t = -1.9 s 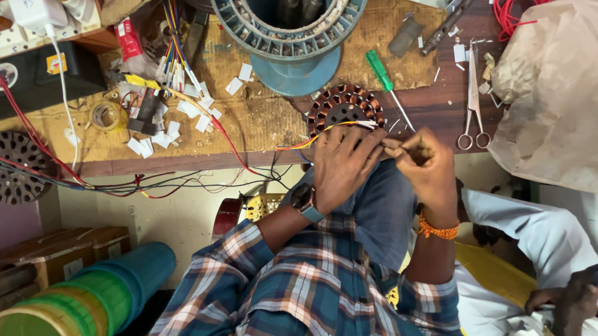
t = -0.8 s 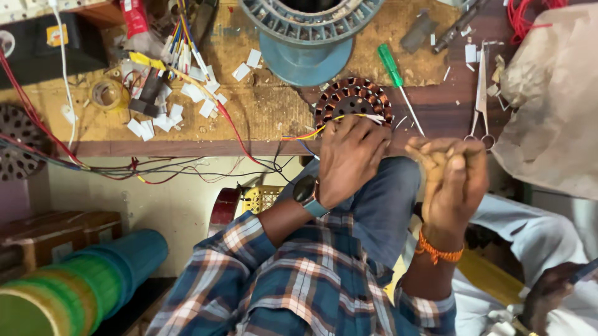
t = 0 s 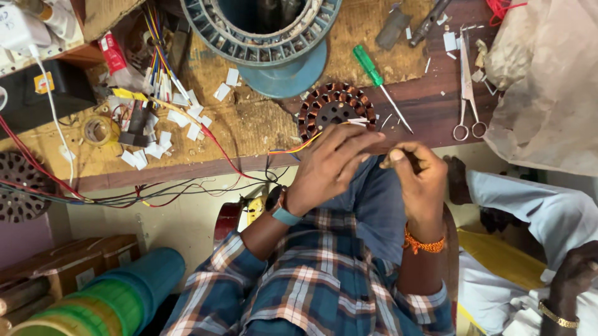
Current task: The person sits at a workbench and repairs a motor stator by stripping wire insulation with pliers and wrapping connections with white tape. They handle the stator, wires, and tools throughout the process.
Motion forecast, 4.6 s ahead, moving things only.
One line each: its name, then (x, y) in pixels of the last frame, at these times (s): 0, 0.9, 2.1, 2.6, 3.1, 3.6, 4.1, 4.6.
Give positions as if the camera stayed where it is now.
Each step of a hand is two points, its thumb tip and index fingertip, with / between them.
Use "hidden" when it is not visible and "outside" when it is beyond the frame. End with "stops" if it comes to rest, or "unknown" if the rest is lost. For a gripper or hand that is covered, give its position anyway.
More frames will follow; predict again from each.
left hand: (368, 158)/(377, 138) (367, 153)/(366, 141) (373, 148)/(367, 111) (371, 148)/(370, 125) (372, 149)/(370, 126) (371, 149)/(370, 127) (371, 148)/(371, 128) (373, 144)/(373, 133)
right hand: (395, 152)/(392, 151) (421, 170)/(418, 170) (403, 152)/(400, 151) (399, 153)/(398, 155) (404, 152)/(401, 154) (405, 149)/(403, 152) (401, 145)/(399, 149) (400, 141)/(399, 144)

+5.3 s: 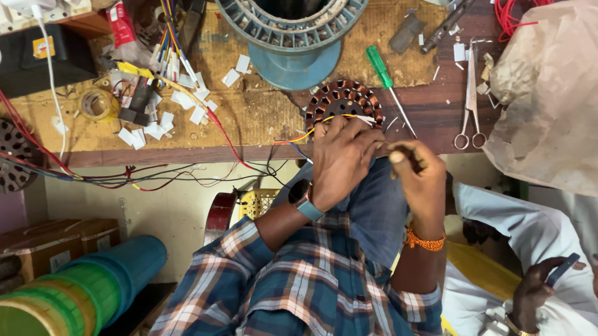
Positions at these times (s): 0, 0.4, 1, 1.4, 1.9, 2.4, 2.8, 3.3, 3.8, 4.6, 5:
left hand: (376, 146)/(381, 139) (373, 147)/(381, 141) (378, 145)/(379, 141) (386, 177)/(394, 160) (383, 184)/(385, 176) (376, 187)/(369, 163) (364, 153)/(365, 146) (376, 142)/(387, 115) (377, 145)/(387, 116) (375, 147)/(384, 120) (373, 148)/(370, 139)
right hand: (392, 153)/(390, 149) (388, 181)/(389, 151) (451, 171)/(440, 165) (420, 174)/(414, 172) (384, 185)/(393, 179) (385, 190)/(388, 186) (398, 195)/(401, 195) (405, 169)/(413, 172) (402, 146)/(407, 146) (399, 141)/(402, 141) (398, 137)/(401, 139)

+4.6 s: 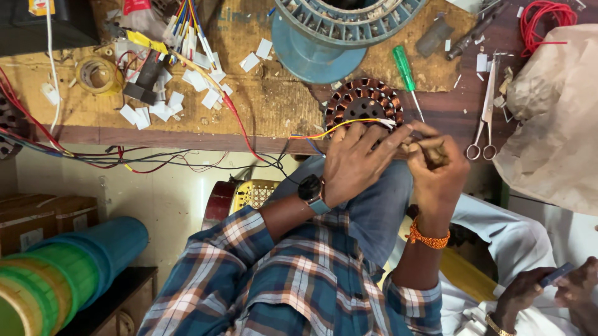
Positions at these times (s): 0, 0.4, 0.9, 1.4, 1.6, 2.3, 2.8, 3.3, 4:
left hand: (392, 151)/(407, 125) (390, 151)/(389, 143) (394, 148)/(395, 131) (394, 148)/(394, 133) (395, 149)/(396, 132) (396, 150)/(398, 135) stops
right hand: (414, 146)/(418, 147) (413, 142)/(417, 144) (411, 141)/(415, 140) (410, 139)/(413, 141) (410, 138)/(413, 138) (411, 138)/(413, 137) (424, 150)/(429, 139) (399, 198)/(395, 183) (412, 150)/(422, 139)

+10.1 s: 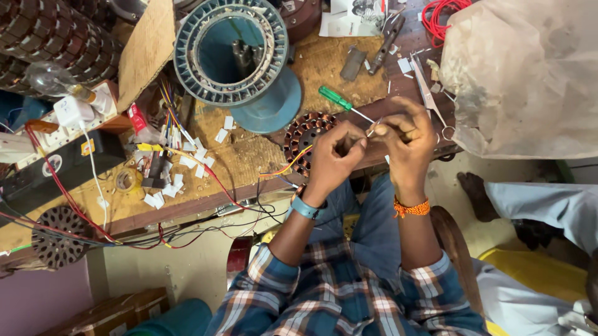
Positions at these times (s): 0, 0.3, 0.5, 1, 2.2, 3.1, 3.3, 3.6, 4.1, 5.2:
small white insulation sleeve: (374, 128) (374, 129) (373, 129) (392, 125) (390, 150) (394, 153) (395, 158) (389, 157) (389, 147) (386, 147)
left hand: (363, 143)/(360, 143) (362, 143)/(360, 143) (363, 144)/(360, 142) (363, 145)/(361, 144) (368, 162)/(365, 156) (376, 164)/(374, 156) (377, 165)/(375, 158) (375, 161)/(374, 160) (374, 153)/(373, 153) (371, 157)/(370, 151)
right hand: (378, 124)/(395, 100) (377, 124)/(396, 99) (376, 124)/(395, 99) (393, 126)/(403, 117) (395, 156)/(413, 91) (398, 161)/(383, 125) (399, 164)/(379, 137) (391, 160)/(383, 132) (395, 148)/(390, 142) (390, 147)/(387, 144)

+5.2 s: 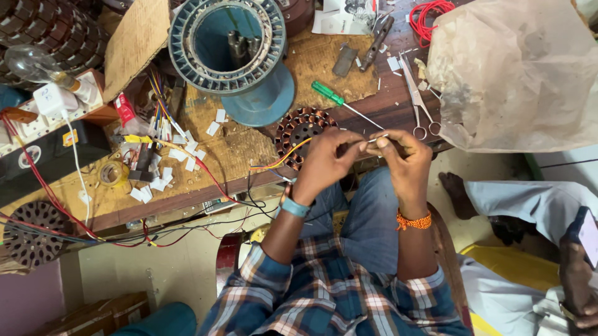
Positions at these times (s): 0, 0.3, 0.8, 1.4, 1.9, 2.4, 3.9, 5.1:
small white insulation sleeve: (377, 139) (375, 140) (366, 146) (365, 146) (365, 149) (356, 151) (343, 150) (331, 142)
left hand: (362, 148)/(362, 143) (357, 159)/(356, 150) (351, 155)/(352, 147) (342, 158)/(342, 150) (349, 156)/(348, 151) (341, 162)/(341, 153) (341, 145)/(340, 137) (321, 137)/(319, 128)
right hand: (381, 139)/(378, 136) (380, 139)/(375, 138) (369, 146)/(367, 145) (368, 145)/(368, 145) (368, 149)/(370, 147) (360, 150)/(364, 146) (347, 153)/(347, 144) (343, 146)/(338, 138)

